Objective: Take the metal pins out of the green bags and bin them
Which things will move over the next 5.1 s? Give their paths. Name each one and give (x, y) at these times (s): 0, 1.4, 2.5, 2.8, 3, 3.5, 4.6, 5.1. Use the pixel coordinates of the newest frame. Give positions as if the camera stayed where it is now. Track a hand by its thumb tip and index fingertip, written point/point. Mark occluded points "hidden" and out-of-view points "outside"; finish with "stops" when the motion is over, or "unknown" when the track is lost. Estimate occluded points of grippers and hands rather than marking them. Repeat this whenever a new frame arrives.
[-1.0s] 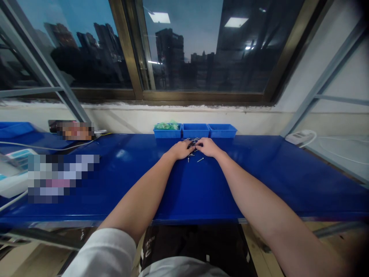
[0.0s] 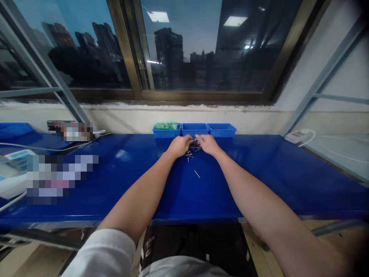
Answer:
right hand: (196, 135)/(198, 145) (209, 139)/(213, 126) (200, 142)/(199, 144) (197, 137)/(197, 143) (195, 138)/(196, 142) (200, 135)/(198, 133) (204, 152)/(207, 149) (202, 150)/(202, 148)

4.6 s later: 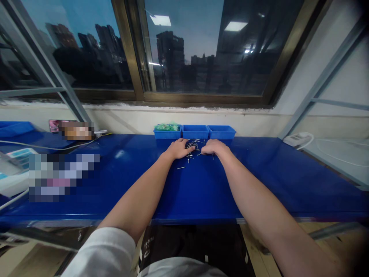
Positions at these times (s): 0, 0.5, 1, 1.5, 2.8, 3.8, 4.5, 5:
right hand: (204, 154)/(207, 151) (202, 151)/(202, 150) (193, 142)/(196, 139) (193, 140)/(194, 139) (207, 141)/(213, 130) (199, 145)/(199, 146) (195, 140)/(194, 142) (199, 137)/(197, 139)

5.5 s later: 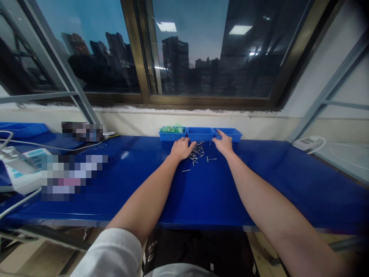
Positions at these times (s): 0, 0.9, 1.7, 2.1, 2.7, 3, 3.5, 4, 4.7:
left hand: (196, 142)/(191, 141) (198, 164)/(190, 159) (190, 174)/(191, 171) (199, 149)/(202, 150) (199, 145)/(201, 141) (198, 144)/(199, 136) (184, 140)/(182, 136) (186, 142)/(185, 138) (195, 146)/(195, 144)
right hand: (213, 138)/(217, 130) (209, 160)/(212, 159) (207, 152)/(210, 150) (208, 144)/(206, 144) (201, 143)/(202, 145) (201, 143)/(199, 140) (207, 142)/(211, 131) (206, 145)/(208, 131) (219, 163)/(220, 161)

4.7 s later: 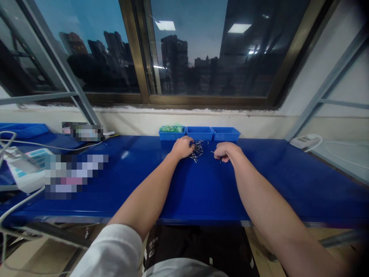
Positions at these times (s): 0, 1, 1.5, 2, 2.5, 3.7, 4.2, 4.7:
metal pin: (213, 152) (198, 141) hidden hidden hidden hidden hidden hidden
metal pin: hidden hidden (211, 146) (211, 146) (211, 145) (199, 141) (200, 140) hidden
right hand: (218, 161)/(219, 160) (198, 140)/(199, 140) (214, 138)/(215, 130) (218, 139)/(220, 130) (214, 148)/(211, 145) (200, 142)/(200, 141) (203, 140)/(202, 138) (215, 136)/(221, 128)

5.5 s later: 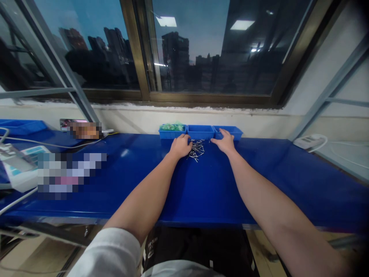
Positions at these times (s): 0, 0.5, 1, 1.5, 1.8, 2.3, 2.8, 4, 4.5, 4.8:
left hand: (192, 142)/(191, 138) (193, 141)/(192, 138) (197, 137)/(198, 137) (193, 139)/(190, 135) (193, 141)/(190, 138) (203, 150)/(196, 142) (202, 146)/(196, 142) (195, 138)/(194, 137) (191, 141)/(190, 138) (191, 141)/(190, 138)
right hand: (212, 139)/(219, 129) (216, 132)/(220, 124) (199, 137)/(198, 130) (206, 139)/(212, 127) (210, 140)/(212, 131) (208, 144)/(207, 144) (210, 145)/(211, 144) (210, 139)/(207, 136) (217, 140)/(221, 129) (215, 139)/(216, 133)

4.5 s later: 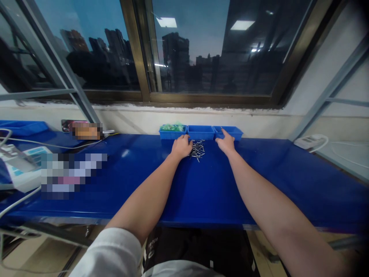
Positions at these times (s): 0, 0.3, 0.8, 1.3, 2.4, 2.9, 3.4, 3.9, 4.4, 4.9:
left hand: (191, 141)/(190, 138) (192, 142)/(190, 139) (199, 149)/(196, 143) (199, 146)/(199, 140) (196, 142)/(194, 136) (197, 145)/(194, 138) (198, 147)/(194, 142) (199, 145)/(198, 139) (198, 142)/(198, 144) (200, 141)/(199, 143)
right hand: (217, 140)/(221, 129) (215, 140)/(216, 133) (206, 149)/(204, 149) (206, 143)/(203, 142) (209, 141)/(209, 132) (212, 142)/(211, 130) (203, 151)/(203, 150) (204, 143)/(203, 146) (201, 141)/(201, 142) (208, 138)/(206, 138)

